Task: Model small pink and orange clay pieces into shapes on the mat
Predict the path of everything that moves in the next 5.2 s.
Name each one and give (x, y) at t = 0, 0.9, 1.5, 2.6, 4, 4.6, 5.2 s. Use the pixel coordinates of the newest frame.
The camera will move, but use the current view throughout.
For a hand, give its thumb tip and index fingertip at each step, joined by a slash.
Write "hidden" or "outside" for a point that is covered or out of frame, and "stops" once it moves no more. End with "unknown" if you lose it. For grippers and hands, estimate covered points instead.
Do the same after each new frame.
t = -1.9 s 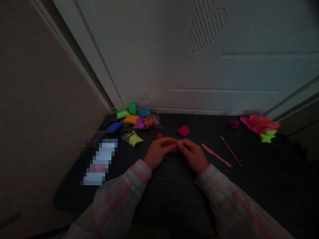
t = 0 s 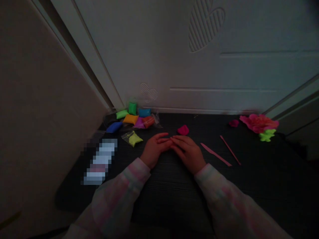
left hand: (172, 143)/(168, 134) (174, 144)/(174, 136) (173, 144)/(174, 143) (169, 137)/(171, 137) (158, 131)/(172, 133) (173, 140)/(173, 132) (174, 142)/(172, 139)
right hand: (173, 147)/(169, 140) (174, 146)/(172, 145) (175, 143)/(172, 142) (175, 141)/(173, 143) (174, 145)/(175, 140) (179, 140)/(178, 140) (176, 143)/(180, 138)

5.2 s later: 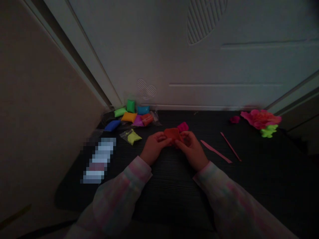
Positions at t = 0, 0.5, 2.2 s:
left hand: (173, 140)/(172, 136) (172, 140)/(170, 133) (169, 136)/(180, 128)
right hand: (176, 140)/(179, 135) (178, 137)/(177, 135) (159, 165)/(150, 147)

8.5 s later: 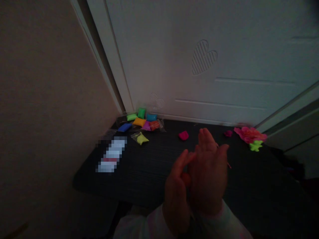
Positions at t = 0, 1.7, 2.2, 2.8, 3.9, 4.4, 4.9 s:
orange clay lump: (186, 179) (181, 178) (177, 178) (183, 168) (178, 153) stops
left hand: (179, 174)/(183, 155) (170, 158)/(180, 136) (173, 151)/(183, 135) (177, 147)/(191, 146) (180, 153)/(180, 151) (179, 150)/(179, 154) (176, 152)/(179, 153)
right hand: (206, 155)/(208, 132) (195, 151)/(183, 137) (194, 152)/(184, 140) (200, 144)/(191, 136) (181, 160)/(178, 148) (182, 163)/(178, 151) (182, 164)/(178, 153)

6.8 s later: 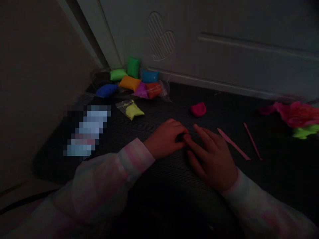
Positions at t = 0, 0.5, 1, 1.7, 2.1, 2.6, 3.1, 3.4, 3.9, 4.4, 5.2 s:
orange clay lump: (186, 138) (185, 138) (185, 138) (192, 143) (194, 145) (194, 147) (199, 143) (191, 147) (193, 144) (194, 144) (202, 140)
left hand: (186, 143)/(188, 139) (188, 144)/(189, 138) (187, 144)/(189, 138) (193, 152)/(198, 125) (199, 151)/(203, 132) (198, 153)/(202, 134) (199, 149)/(200, 130) (195, 154)/(199, 135) (198, 152)/(199, 133) (198, 149)/(198, 132) (196, 139)/(201, 131)
right hand: (190, 153)/(184, 138) (192, 152)/(186, 137) (192, 152)/(187, 138) (192, 152)/(194, 134) (194, 151)/(193, 138) (195, 150)/(191, 141) (196, 148)/(197, 136) (193, 154)/(191, 138) (194, 150)/(193, 140) (193, 149)/(192, 139) (197, 149)/(196, 135)

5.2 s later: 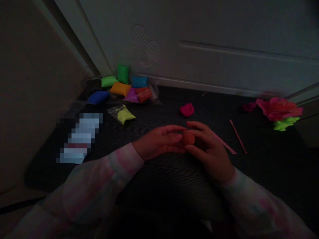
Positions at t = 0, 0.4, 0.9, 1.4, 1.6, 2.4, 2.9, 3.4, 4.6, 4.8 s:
orange clay lump: (188, 139) (187, 143) (186, 145) (183, 143) (183, 145) (184, 146) (184, 145) (184, 146) (183, 147) (183, 148)
left hand: (182, 138)/(187, 130) (184, 143)/(189, 131) (185, 145)/(188, 132) (187, 150)/(186, 127) (187, 151)/(187, 127) (187, 153)/(189, 129) (188, 153)/(189, 131) (187, 153)/(188, 130) (185, 157)/(190, 134) (185, 157)/(189, 133)
right hand: (185, 147)/(183, 134) (183, 152)/(182, 137) (182, 154)/(181, 138) (183, 148)/(181, 137) (183, 148)/(180, 138) (183, 150)/(180, 140) (185, 149)/(181, 140) (185, 149)/(181, 140) (183, 155)/(181, 144) (182, 155)/(180, 143)

